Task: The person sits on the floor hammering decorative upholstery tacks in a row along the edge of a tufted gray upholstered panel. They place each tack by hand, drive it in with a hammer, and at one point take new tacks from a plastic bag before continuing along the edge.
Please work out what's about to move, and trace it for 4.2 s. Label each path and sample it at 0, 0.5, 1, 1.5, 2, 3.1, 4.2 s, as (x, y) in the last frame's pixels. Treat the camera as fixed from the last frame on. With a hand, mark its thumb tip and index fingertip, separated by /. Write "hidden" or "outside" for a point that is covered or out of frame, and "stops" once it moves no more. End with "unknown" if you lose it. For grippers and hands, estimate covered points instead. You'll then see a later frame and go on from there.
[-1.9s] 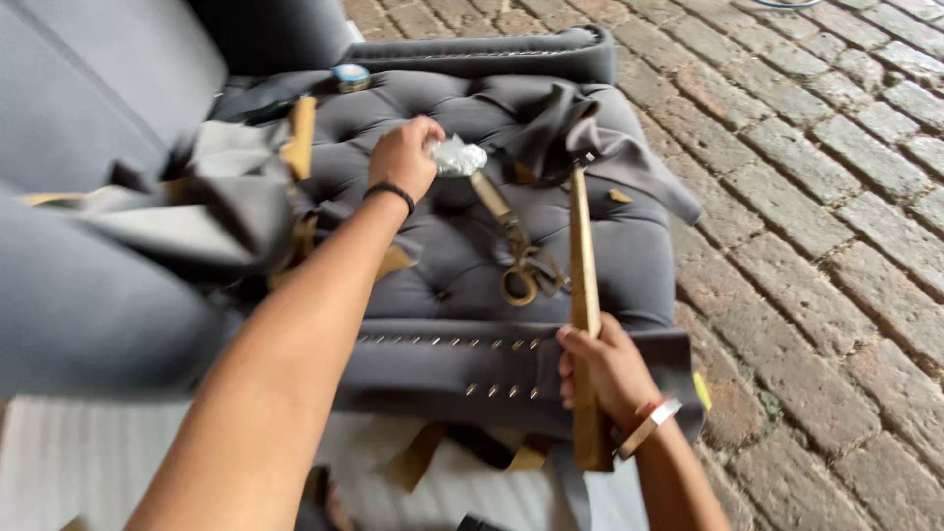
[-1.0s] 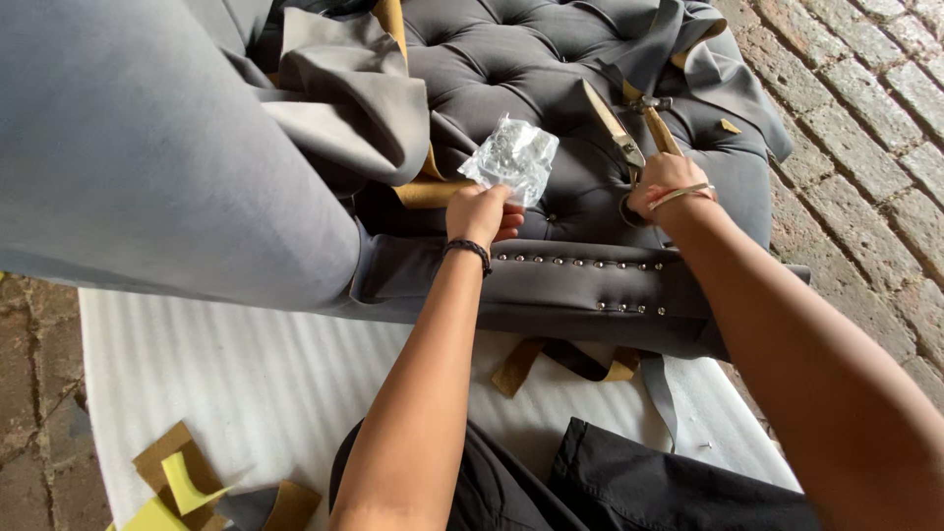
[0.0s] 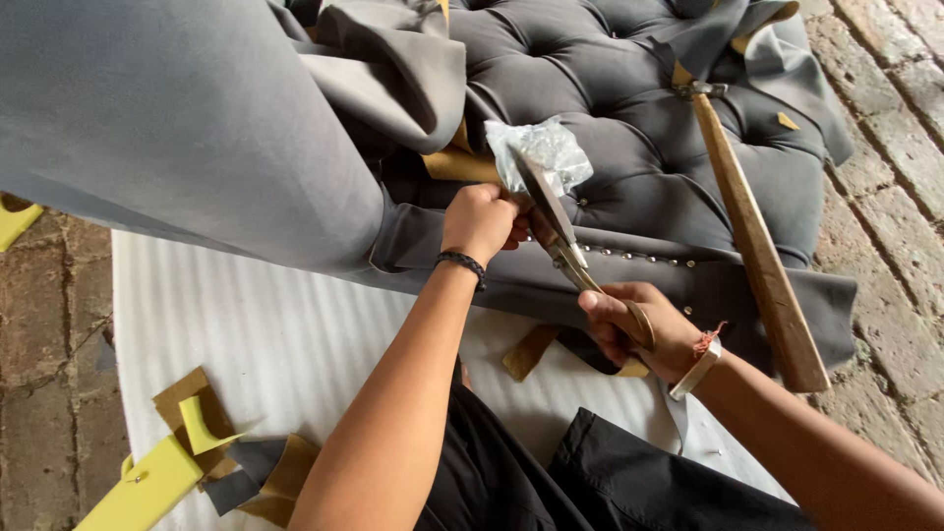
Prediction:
brass-handled scissors: (568, 254) (549, 221) (660, 113) (661, 166) stops
clear plastic bag of tacks: (543, 155) (558, 163) (558, 163) (553, 166) (570, 163) (616, 150) (596, 119)
small clear plastic strip: hidden (501, 201) (402, 229) (291, 260) (167, 295) stops
left hand: (518, 196)/(526, 208) (480, 236)/(482, 241) (507, 206)/(509, 192) (550, 177)/(534, 196) (533, 169)/(525, 180) (558, 192)/(569, 164) (575, 196)/(576, 189)
right hand: (588, 294)/(603, 328) (554, 255)/(573, 284) (643, 155)/(675, 163) (554, 211)/(541, 160) (601, 150)/(606, 146) (649, 139)/(606, 126) (623, 112)/(609, 80)

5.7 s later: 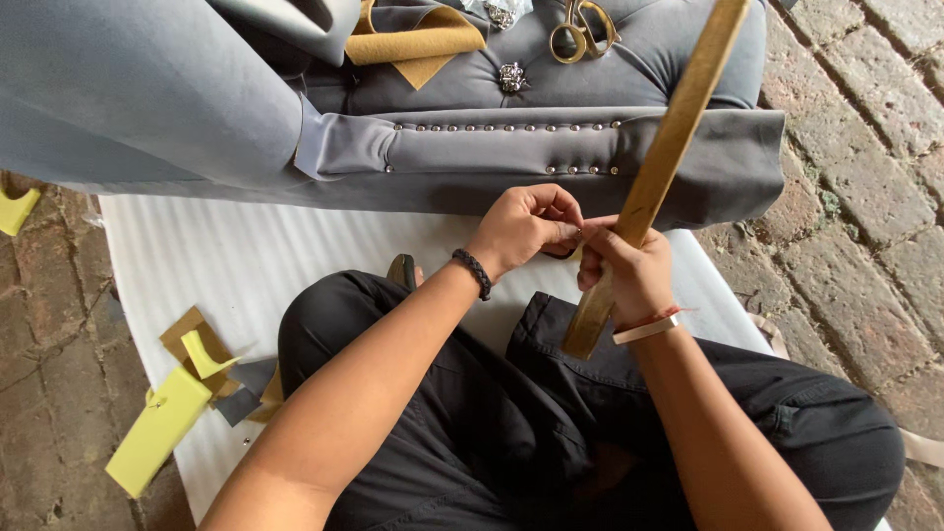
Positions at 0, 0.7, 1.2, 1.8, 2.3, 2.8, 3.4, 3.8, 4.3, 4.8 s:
wooden-handled hammer: (667, 148) (642, 145) (627, 213) (624, 317) (618, 322) (623, 326) (629, 316) (638, 331) (636, 272) (661, 342)
silver upholstery tack: (580, 233) (547, 195) (528, 172) (533, 169) (533, 171) (533, 171) (537, 172) (530, 168) stops
left hand: (576, 225)/(579, 220) (559, 210)/(562, 204) (529, 179)/(531, 167) (541, 172)/(540, 164) (544, 175)/(541, 164) (543, 170)/(546, 165) (551, 178)/(546, 161) (529, 179)/(527, 141) (510, 180)/(511, 150) (513, 173)/(511, 148)
right hand: (594, 226)/(587, 231) (588, 231)/(584, 233) (609, 317)/(609, 289) (629, 393)/(621, 368) (621, 370)/(623, 368) (628, 359)/(637, 359) (636, 358)/(650, 368) (641, 362)/(657, 384) (633, 363)/(646, 341) (662, 356)/(675, 371)

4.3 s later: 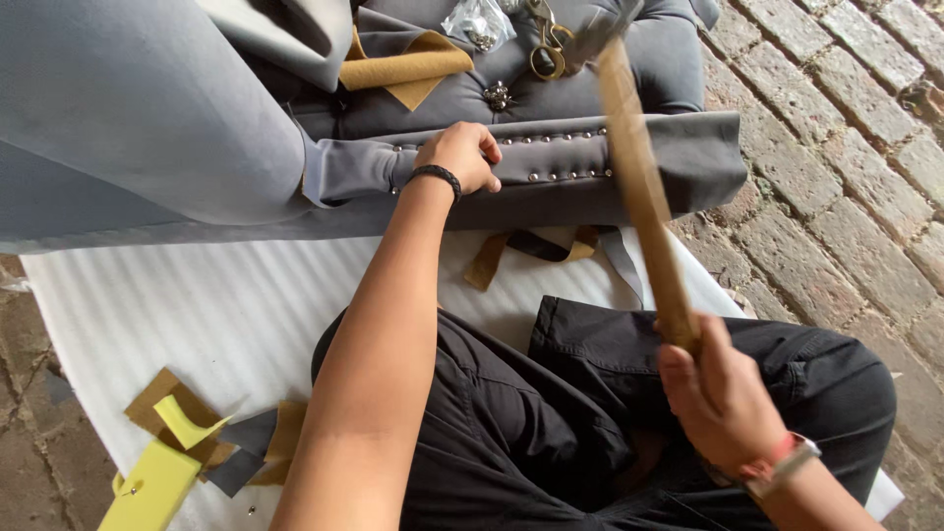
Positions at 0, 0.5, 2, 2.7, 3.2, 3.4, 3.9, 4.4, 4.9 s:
wooden-handled hammer: (658, 251) (670, 314) (582, 202) (580, 199) (573, 213) (573, 206) (627, 161) (636, 152) (604, 191)
silver upholstery tack: hidden hidden hidden hidden (485, 101) (464, 88) (586, 243) (591, 247) (487, 172)
left hand: (495, 190)/(491, 162) (497, 183)/(491, 160) (490, 101)/(494, 95) (469, 110)/(467, 96) (481, 100)/(476, 96) (465, 88)/(472, 91) (585, 243)/(583, 242) (589, 249)/(591, 237) (485, 174)/(483, 168)
right hand: (658, 334)/(659, 315) (666, 329)/(676, 341) (572, 267)/(568, 261) (569, 263)/(566, 257) (561, 270)/(560, 265) (563, 267)/(562, 263) (592, 247)/(585, 247) (595, 237)/(592, 242) (582, 255)/(576, 254)

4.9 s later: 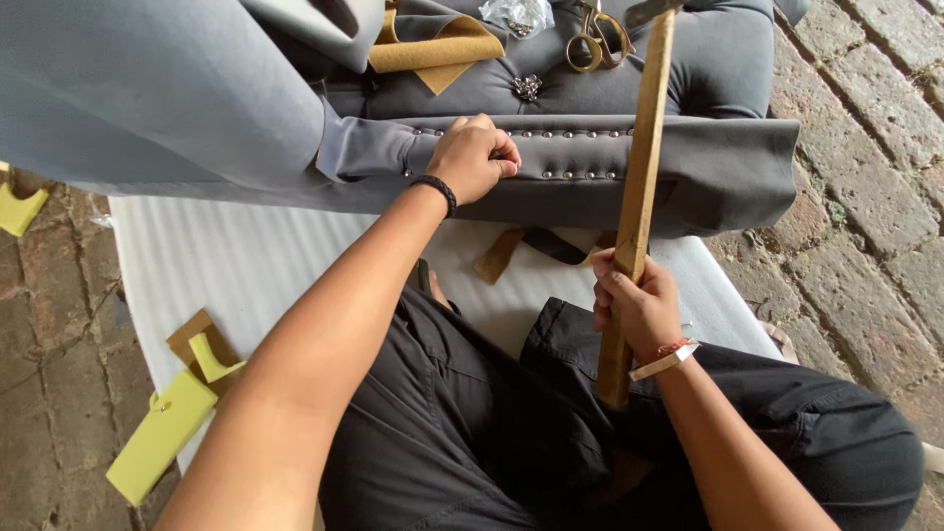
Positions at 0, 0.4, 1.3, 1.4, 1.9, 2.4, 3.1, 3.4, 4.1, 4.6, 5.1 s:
wooden-handled hammer: (637, 199) (629, 238) (627, 327) (631, 326) (619, 329) (626, 326) (628, 328) (624, 331) (632, 336) (639, 309) (628, 343)
left hand: (515, 169)/(515, 162) (522, 179)/(523, 175) (532, 173)/(532, 166) (531, 173)/(532, 168) (537, 176)/(534, 172) (534, 169)/(541, 164) (541, 180)/(530, 148) (519, 185)/(517, 150) (515, 180)/(512, 154) (501, 169)/(497, 146) (497, 165)/(490, 149)
right hand: (603, 265)/(598, 264) (607, 310)/(608, 285) (617, 377)/(619, 352) (620, 377)/(621, 353) (618, 366)/(616, 352) (622, 356)/(621, 355) (626, 356)/(622, 356) (632, 361)/(633, 363) (624, 366)/(628, 372) (642, 372)/(659, 343) (624, 368)/(628, 370)

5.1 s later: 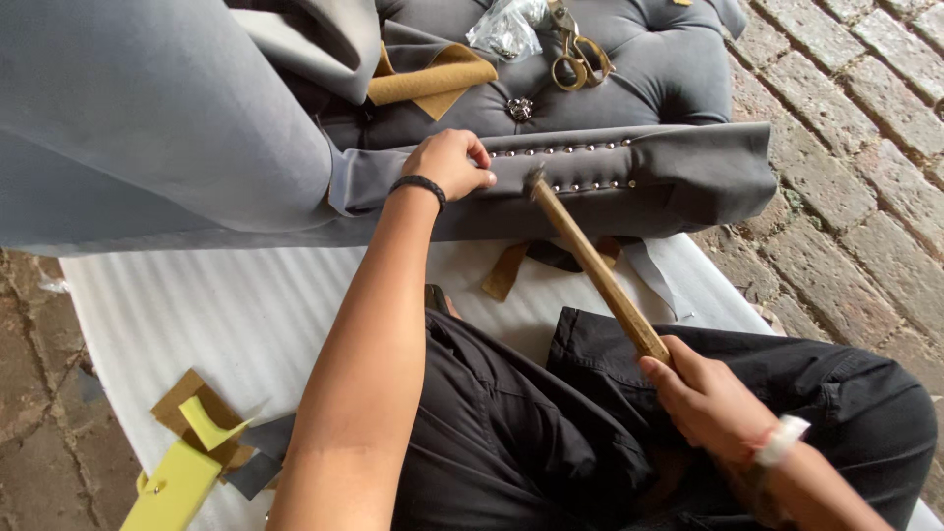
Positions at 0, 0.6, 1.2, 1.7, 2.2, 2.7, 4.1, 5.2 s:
wooden-handled hammer: (642, 336) (623, 333) (614, 284) (604, 142) (580, 130) (530, 136) (620, 308) (617, 327)
silver upholstery tack: hidden hidden hidden (543, 205) (512, 171) (509, 187) stops
left hand: (490, 182)/(480, 168) (465, 136)/(461, 127) (495, 111)/(491, 114) (528, 210)/(532, 208) (512, 189)/(514, 170) (503, 202)/(503, 188) stops
right hand: (645, 360)/(644, 362) (639, 358)/(620, 380) (615, 341)/(603, 339) (579, 242)/(575, 251) (544, 183)/(548, 196) (523, 184)/(531, 192) (620, 360)/(608, 342) (619, 366)/(608, 348)

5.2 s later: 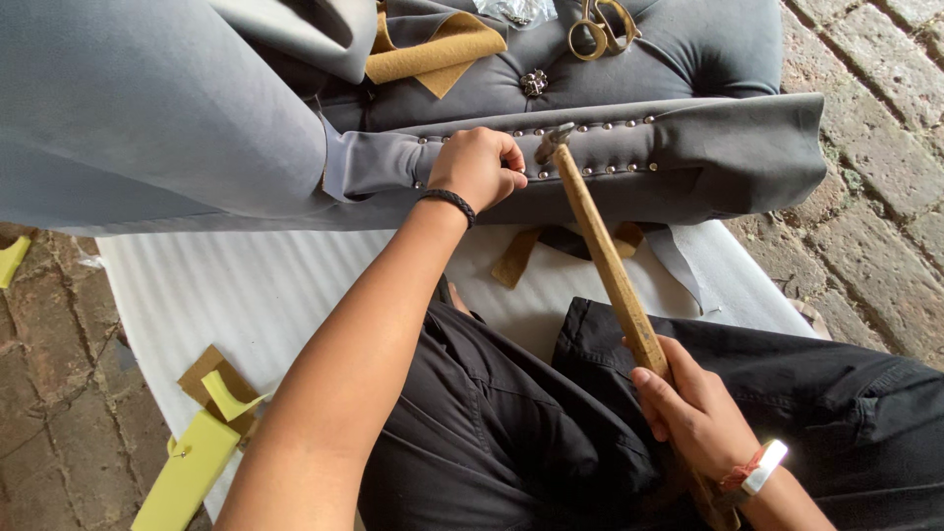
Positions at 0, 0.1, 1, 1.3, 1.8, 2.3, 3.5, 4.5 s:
wooden-handled hammer: (634, 322) (626, 324) (650, 318) (655, 307) (649, 320) (645, 294) (635, 300) (628, 129)
left hand: (521, 182)/(514, 171) (525, 182)/(516, 168) (530, 179)/(524, 161) (503, 189)/(493, 134) (490, 190)/(486, 138) (493, 188)/(488, 138) (488, 130)/(486, 118) (500, 151)/(508, 146)
right hand: (633, 365)/(625, 344) (633, 361)/(627, 339) (650, 343)/(646, 354) (651, 343)/(645, 351) (651, 354)/(662, 359) (656, 355)/(653, 332) (651, 347)/(627, 354) (594, 233)/(586, 235)

